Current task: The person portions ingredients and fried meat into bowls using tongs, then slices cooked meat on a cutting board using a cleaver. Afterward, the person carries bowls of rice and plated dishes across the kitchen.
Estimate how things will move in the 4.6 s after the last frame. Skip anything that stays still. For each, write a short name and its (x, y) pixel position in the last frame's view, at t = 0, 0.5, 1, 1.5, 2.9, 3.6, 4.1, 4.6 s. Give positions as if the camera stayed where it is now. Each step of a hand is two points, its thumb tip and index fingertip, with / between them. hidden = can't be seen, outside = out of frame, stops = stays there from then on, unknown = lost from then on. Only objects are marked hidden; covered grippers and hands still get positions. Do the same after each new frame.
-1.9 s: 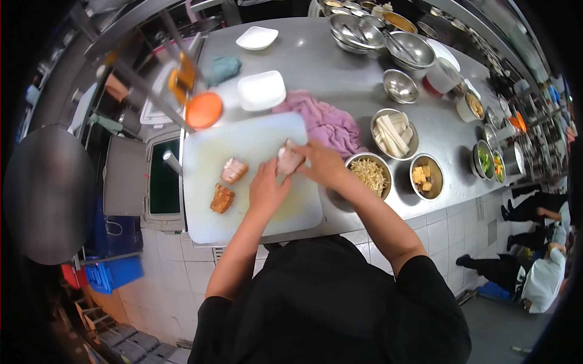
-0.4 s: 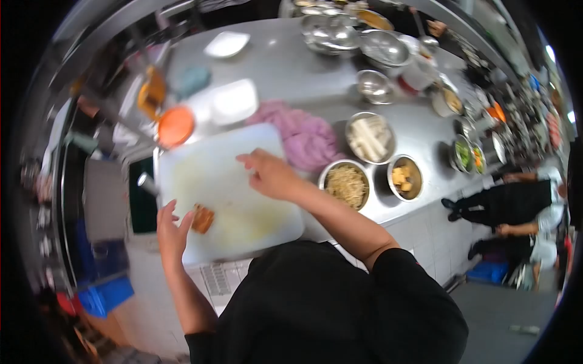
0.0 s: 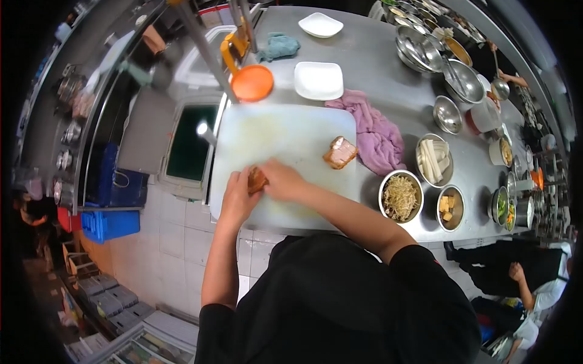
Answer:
golden crispy pork belly portion: (256, 179) (349, 145) (351, 140) (315, 113) (321, 78) (321, 78) (321, 78) (320, 83)
steel bowl of pale fried pieces on a tub: (503, 152) (503, 152) (503, 152) (503, 152) (512, 142) (520, 149) (394, 82) (383, 39)
left hand: (258, 193)/(248, 164) (345, 159)/(348, 123) (360, 144)/(357, 126) (308, 91)/(305, 87) (465, 144)/(461, 128) (418, 149)/(408, 139) (306, 86)/(300, 86) (308, 84)/(309, 83)
right hand: (270, 185)/(262, 166) (357, 153)/(354, 129) (343, 158)/(358, 143) (320, 121)/(328, 96) (518, 155)/(516, 155) (531, 150)/(527, 148) (418, 81)/(413, 85) (394, 83)/(387, 85)

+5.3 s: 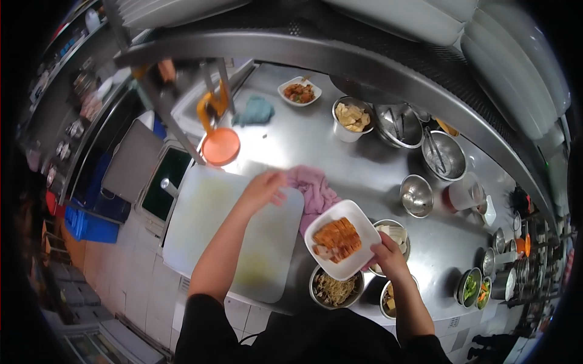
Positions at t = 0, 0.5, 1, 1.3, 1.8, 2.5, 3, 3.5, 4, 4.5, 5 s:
golden crispy pork belly portion: (336, 239) (393, 270) (413, 314) (407, 345) outside outside (492, 351) (506, 347) (516, 341) (526, 331) hidden
white square dish for sliced pork: (343, 239) (396, 273) (412, 318) (407, 347) outside outside (491, 353) (505, 349) (516, 342) (526, 332) hidden
white square dish for stir-fry: (300, 92) (299, 96) (299, 102) (363, 188) (444, 345) (486, 346) (507, 332) (519, 327) (527, 325) (532, 318) (536, 319)
left hand: (285, 173)/(286, 176) (303, 92)/(306, 94) (292, 106)/(293, 105) (351, 198)/(356, 179) (445, 352)/(449, 345) (490, 345)/(490, 342) (511, 332)/(511, 330) (523, 324)/(522, 323) (530, 323)/(530, 322) (535, 316)/(534, 315) (538, 317)/(538, 317)
right hand: (374, 244)/(367, 233) (416, 285)/(416, 273) (417, 334)/(420, 324) outside/(411, 357) outside outside (490, 361)/(490, 359) (505, 354)/(504, 354) (515, 346)/(514, 346) (526, 336)/(525, 336) unknown

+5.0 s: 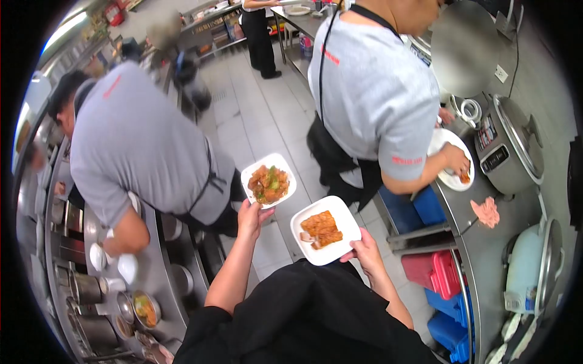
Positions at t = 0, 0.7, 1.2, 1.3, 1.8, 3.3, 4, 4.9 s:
golden crispy pork belly portion: (321, 229) (288, 82) (348, 50) (352, 49) (359, 39) hidden hidden hidden
white square dish for sliced pork: (325, 230) (290, 83) (350, 50) (354, 49) (361, 40) hidden hidden hidden
white square dish for stir-fry: (269, 181) (272, 51) (291, 40) (299, 36) (336, 30) hidden hidden hidden
left hand: (260, 203)/(259, 194) (265, 57)/(266, 58) (283, 43)/(284, 45) (291, 40)/(292, 42) (329, 30)/(329, 34) (451, 349)/(452, 350) outside unknown
right hand: (353, 241)/(348, 230) (303, 87)/(304, 85) (347, 50)/(349, 53) (352, 49)/(353, 52) (297, 99)/(298, 105) outside outside unknown

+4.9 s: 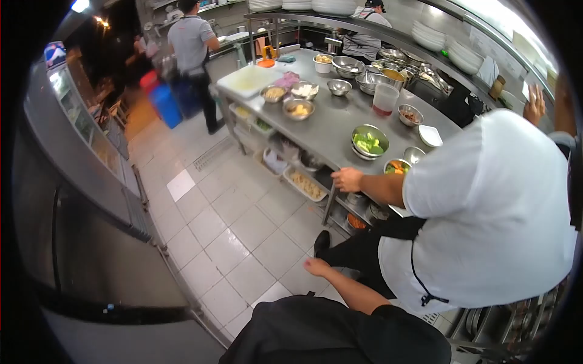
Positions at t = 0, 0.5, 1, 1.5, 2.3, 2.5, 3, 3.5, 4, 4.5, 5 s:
steel bowl of brown meat pieces: (410, 116) (410, 116) (410, 116) (410, 89) (415, 82) hidden hidden hidden hidden hidden hidden
small steel bowl of shrimp: hidden (449, 162) (449, 162) (449, 162) (449, 162) (447, 159) (437, 119) (338, 71) (375, 101) (386, 80) (386, 80)
small empty steel bowl: (339, 87) (339, 87) (339, 87) (339, 87) (339, 87) (339, 87) (339, 87) (339, 87) (339, 87) (342, 78) (352, 90)
left hand: (251, 332)/(251, 335) (207, 216)/(208, 218) (239, 154)/(238, 158) (259, 92)/(258, 96) (300, 65)/(299, 67) (294, 68)/(293, 71) (282, 67)/(283, 70) (271, 64)/(273, 67) (272, 57)/(273, 59) (335, 67)/(333, 68) (324, 64)/(326, 66)
right hand: (307, 264)/(308, 263) (299, 116)/(299, 114) (413, 101)/(412, 106) (413, 84)/(413, 90) (448, 118)/(453, 119) (455, 152)/(459, 154) (443, 114)/(445, 114) (349, 68)/(350, 68) (379, 100)/(384, 103) (352, 84)/(357, 84) (339, 97)/(340, 100)

